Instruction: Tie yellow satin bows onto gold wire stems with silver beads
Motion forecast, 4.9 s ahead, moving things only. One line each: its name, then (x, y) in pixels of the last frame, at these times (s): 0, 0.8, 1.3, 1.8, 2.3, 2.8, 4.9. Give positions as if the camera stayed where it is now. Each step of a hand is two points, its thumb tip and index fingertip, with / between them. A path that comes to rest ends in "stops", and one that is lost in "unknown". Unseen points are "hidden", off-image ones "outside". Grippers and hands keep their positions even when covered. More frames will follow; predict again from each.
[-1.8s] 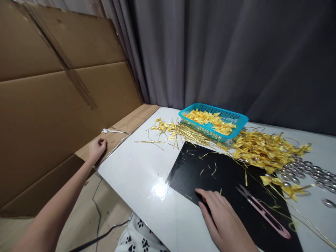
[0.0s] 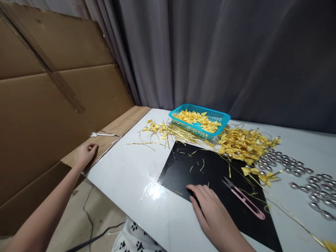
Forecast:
right hand: (196, 195)/(187, 189) (195, 195)/(187, 189) (107, 149)/(108, 147) (91, 141)/(94, 138) (91, 140)/(94, 138) (91, 142)/(94, 139) (166, 169)/(164, 174)

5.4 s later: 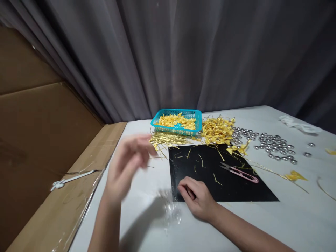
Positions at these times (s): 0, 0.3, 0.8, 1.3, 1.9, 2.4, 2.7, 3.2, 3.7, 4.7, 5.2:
yellow satin bow on gold wire: hidden hidden (142, 152) (178, 175) (183, 179) (181, 171) (184, 172) (195, 166) (192, 160) stops
left hand: (138, 152)/(143, 139) (143, 150)/(140, 150) (140, 144)/(139, 150) (174, 158)/(168, 168) (177, 160)/(178, 163) (177, 159)/(174, 165) (176, 158)/(174, 164) (178, 164)/(176, 169) (175, 166)/(176, 167) (174, 169)/(175, 171) (179, 165)/(178, 165)
right hand: (181, 187)/(181, 193) (182, 186)/(183, 192) (182, 182)/(183, 189) (181, 176)/(179, 164) (184, 170)/(184, 172) (192, 170)/(193, 173) (200, 160)/(198, 163) (205, 156)/(205, 160) (230, 175)/(228, 169) (199, 173)/(203, 182) (194, 158)/(196, 166)

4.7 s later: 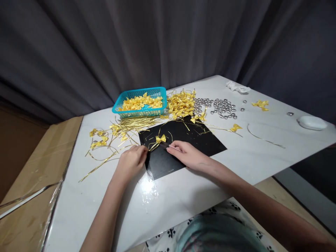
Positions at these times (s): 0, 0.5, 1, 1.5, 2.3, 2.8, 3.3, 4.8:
yellow satin bow on gold wire: (161, 139) (160, 140) (161, 140) (165, 140) (161, 152) (153, 157) (153, 156) (159, 145)
left hand: (145, 152)/(147, 153) (149, 147)/(150, 147) (153, 146)/(152, 149) (147, 144)/(146, 147) (153, 149)/(152, 152) (144, 146)/(145, 150) (146, 145)/(146, 150) (153, 143)/(151, 145)
right hand: (167, 148)/(172, 154) (161, 135)/(164, 142) (155, 144)/(156, 150) (168, 136)/(166, 137) (156, 150)/(157, 148) (164, 152)/(168, 154) (154, 150)/(155, 152) (159, 139)/(155, 143)

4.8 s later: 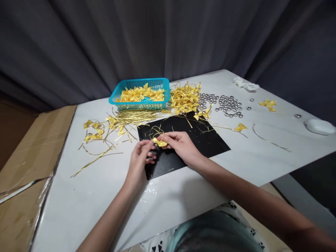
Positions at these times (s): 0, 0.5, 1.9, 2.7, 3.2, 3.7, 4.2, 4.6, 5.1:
yellow satin bow on gold wire: (160, 142) (168, 150) (167, 161) (158, 163) (156, 161) (155, 158) (159, 155) (162, 158) (159, 160)
left hand: (153, 141)/(151, 142) (171, 152)/(167, 154) (166, 164)/(169, 158) (159, 158)/(161, 162) (159, 153)/(157, 162) (158, 151)/(157, 159) (155, 153)/(159, 149) (171, 161)/(171, 163) (170, 158)/(169, 161)
right hand: (160, 136)/(155, 140) (170, 138)/(168, 148) (188, 132)/(184, 137) (189, 138)/(193, 149) (177, 160)/(174, 154) (166, 162)/(168, 165) (172, 159)/(173, 161) (172, 155)/(173, 160) (176, 140)/(176, 137)

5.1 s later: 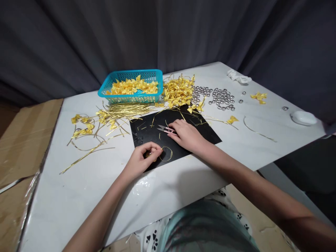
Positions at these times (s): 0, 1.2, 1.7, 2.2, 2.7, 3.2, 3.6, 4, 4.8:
pink thread snips: (170, 130) (171, 156) (170, 157) (167, 157) (165, 157) (165, 158) (164, 157) (164, 159) (165, 161)
yellow satin bow on gold wire: (151, 153) (154, 157) (154, 157) (155, 157) (157, 161) (158, 162) stops
left hand: (162, 150)/(161, 154) (158, 149)/(162, 147) (159, 150)/(162, 146) (161, 154)/(163, 149) (162, 157)/(164, 150) (162, 160)/(163, 153) (162, 163)/(163, 154) stops
right hand: (169, 133)/(169, 130) (167, 156)/(172, 164) (168, 157)/(174, 166) (166, 157)/(169, 164) (164, 157)/(168, 165) (165, 158)/(171, 166) (162, 156)/(168, 165) stops

